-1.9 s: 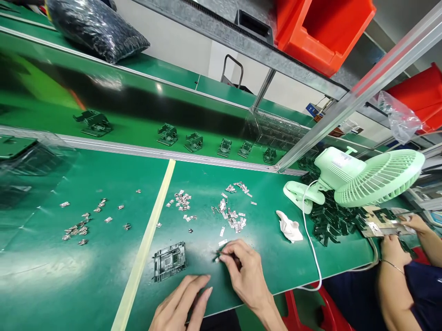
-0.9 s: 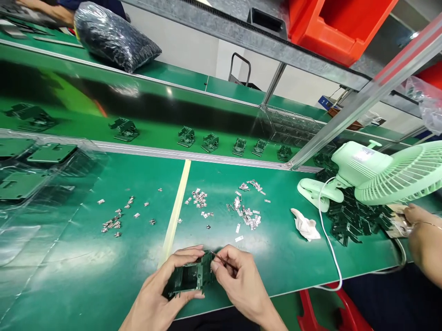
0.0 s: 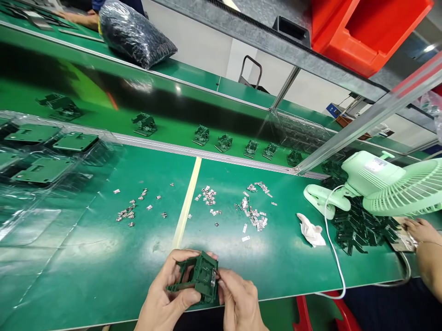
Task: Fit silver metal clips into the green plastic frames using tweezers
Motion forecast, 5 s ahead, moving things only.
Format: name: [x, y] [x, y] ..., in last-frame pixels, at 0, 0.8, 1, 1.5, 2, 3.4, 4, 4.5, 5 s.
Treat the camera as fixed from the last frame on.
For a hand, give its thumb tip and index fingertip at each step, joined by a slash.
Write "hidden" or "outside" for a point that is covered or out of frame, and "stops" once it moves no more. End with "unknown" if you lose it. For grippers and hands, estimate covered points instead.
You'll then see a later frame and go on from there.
tweezers: [227, 256] [222, 233] [215, 222] [219, 257] [209, 279] [222, 250] [232, 252] [231, 254] [166, 276]
green plastic frame: [197, 277] [184, 263] [194, 257] [198, 250] [198, 250] [209, 260] stops
small silver metal clip: [217, 224] [217, 224] [217, 223] [210, 249] [197, 303] [209, 247] hidden hidden hidden
small silver metal clip: [164, 215] [164, 215] [164, 215] [164, 215] [164, 215] [164, 215] hidden hidden [135, 238]
left hand: [200, 286]/[196, 257] [196, 261]/[186, 255] [205, 263]/[191, 233] [194, 269]/[207, 265] [191, 290]/[191, 301] [213, 273]/[207, 235] [189, 212]/[192, 219] [160, 213]/[168, 212] [144, 236]/[150, 234]
right hand: [223, 281]/[208, 278] [223, 239]/[218, 237] [220, 222]/[217, 224] [205, 257]/[212, 270] [197, 300]/[203, 300] [224, 248]/[220, 252] [228, 252]/[223, 255] [228, 254]/[225, 255] [161, 282]/[147, 284]

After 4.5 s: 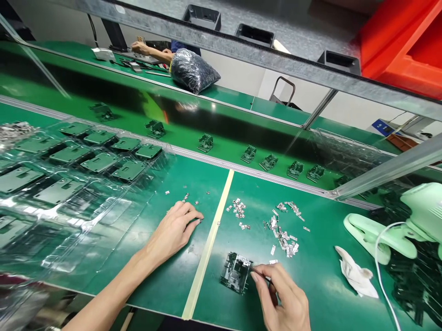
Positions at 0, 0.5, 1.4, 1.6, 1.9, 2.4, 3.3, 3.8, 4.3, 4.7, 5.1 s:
tweezers: [261, 276] [199, 281] [198, 244] [187, 251] [188, 251] [197, 251] [194, 291] [216, 288] [238, 285] [255, 283] [251, 275]
green plastic frame: [236, 272] [236, 272] [236, 272] [236, 272] [236, 272] [236, 272] [236, 272] [236, 272] [236, 272] [239, 286] [238, 288]
small silver metal clip: hidden [176, 237] [179, 244] [177, 246] [176, 245] [177, 233] [193, 270] [207, 306] [229, 314] [245, 279] hidden
left hand: [197, 218]/[203, 218] [183, 236]/[187, 235] [178, 241]/[178, 247] [178, 242]/[178, 249] [175, 241]/[177, 250] [177, 229]/[181, 231] [175, 269]/[179, 274] [207, 297]/[214, 304] [225, 298]/[224, 306] [233, 274]/[242, 249] [237, 279]/[250, 253]
right hand: [258, 274]/[255, 274] [195, 285]/[183, 283] [190, 242]/[188, 245] [184, 252]/[177, 250] [184, 250]/[176, 249] [189, 246]/[186, 250] [192, 293]/[184, 296] unknown

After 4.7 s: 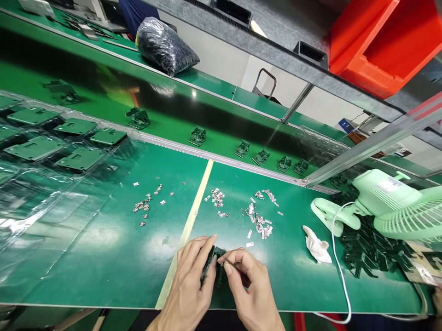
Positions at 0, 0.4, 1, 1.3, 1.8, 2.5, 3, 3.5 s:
tweezers: [231, 264] [227, 257] [232, 264] [236, 263] [232, 312] [223, 312] [223, 311] [219, 314]
green plastic frame: [216, 268] [214, 271] [217, 272] [219, 276] [223, 298] [217, 314] [215, 315] [215, 318]
left hand: [210, 259]/[219, 235] [214, 263]/[227, 238] [215, 264]/[227, 243] [216, 269]/[232, 246] [208, 294]/[226, 289] [207, 307]/[221, 306] [208, 308]/[219, 302] [209, 309]/[217, 305]
right hand: [228, 263]/[225, 269] [227, 259]/[225, 269] [226, 260]/[225, 269] [228, 265]/[231, 276] [236, 312]/[223, 320] [228, 315]/[213, 325] [231, 326]/outside [227, 325]/outside

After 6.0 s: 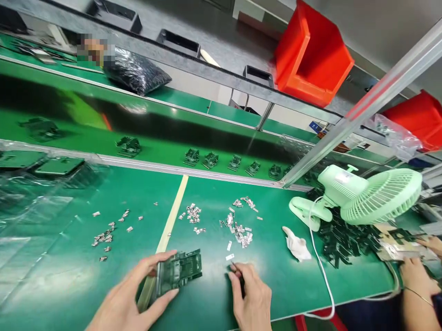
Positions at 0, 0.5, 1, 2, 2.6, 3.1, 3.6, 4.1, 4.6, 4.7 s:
tweezers: [235, 267] [228, 275] [200, 312] [205, 284] hidden hidden [203, 230] [186, 279] [178, 302] [184, 294]
green plastic frame: [179, 270] [178, 274] [178, 274] [171, 310] [167, 295] [161, 287] [169, 280] [167, 273] stops
flat silver metal clip: [230, 257] [215, 280] outside hidden [186, 298] [181, 288] hidden hidden hidden hidden
small silver metal clip: hidden hidden hidden hidden hidden hidden [201, 231] [189, 263] outside [168, 320]
left hand: [174, 288]/[173, 259] [174, 311]/[168, 282] [179, 330]/[187, 285] [181, 322]/[182, 297] [164, 301]/[172, 284] [161, 291]/[169, 276] [184, 295]/[170, 252] [161, 298]/[172, 301] [160, 319]/[160, 319] [170, 309]/[166, 280]
right hand: [234, 273]/[229, 271] [217, 278]/[218, 287] [191, 325]/outside [191, 290]/[204, 298] [196, 298]/[181, 306] [194, 296]/[179, 292] [209, 230]/[204, 232] [174, 286]/[185, 303] outside/[170, 329] [169, 308]/[178, 314]

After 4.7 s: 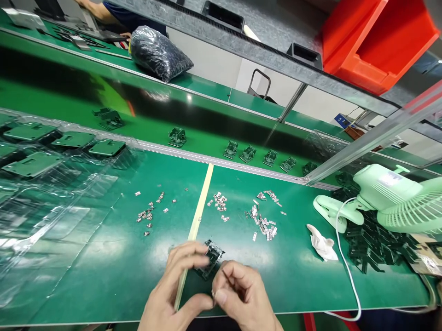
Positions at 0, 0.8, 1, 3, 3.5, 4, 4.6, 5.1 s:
tweezers: [225, 276] [233, 261] [232, 261] [233, 299] [244, 261] [240, 261] [245, 265] [253, 270]
green plastic frame: [210, 258] [215, 275] [216, 275] [222, 263] [225, 271] [226, 276] [232, 279] [237, 286]
left hand: [210, 286]/[206, 261] [217, 280]/[220, 251] [217, 279]/[221, 250] [197, 323]/[222, 321] [219, 264]/[228, 242] [225, 267]/[236, 243] [229, 270]/[242, 243] [241, 294]/[246, 249]
right hand: [215, 286]/[219, 292] [231, 265]/[228, 269] [232, 266]/[228, 272] [221, 302]/[228, 311] [239, 260]/[237, 271] [238, 263]/[238, 273] [239, 263]/[240, 274] [242, 265]/[246, 277]

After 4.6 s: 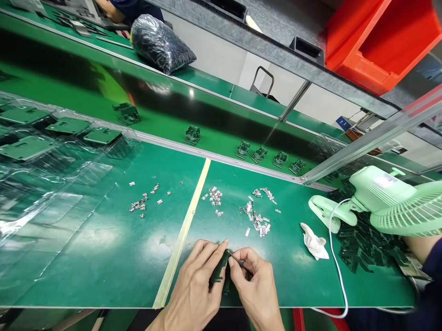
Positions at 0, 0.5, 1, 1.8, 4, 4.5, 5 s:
tweezers: [235, 259] [243, 265] [230, 303] [225, 311] hidden hidden [257, 238]
green plastic frame: [221, 271] [225, 279] [226, 300] [219, 313] [209, 136] [209, 140] [209, 140]
green plastic frame: [102, 136] [102, 136] [102, 136] [102, 136] [102, 136] [101, 132] [197, 248]
left hand: [219, 263]/[234, 238] [230, 287]/[238, 243] [229, 321]/[224, 298] [212, 305]/[223, 306] [210, 143]/[206, 138] [116, 129]/[107, 124] [188, 240]/[191, 230]
right hand: [230, 257]/[230, 267] [232, 259]/[236, 271] [235, 312]/[220, 324] [227, 314]/[214, 330] unknown

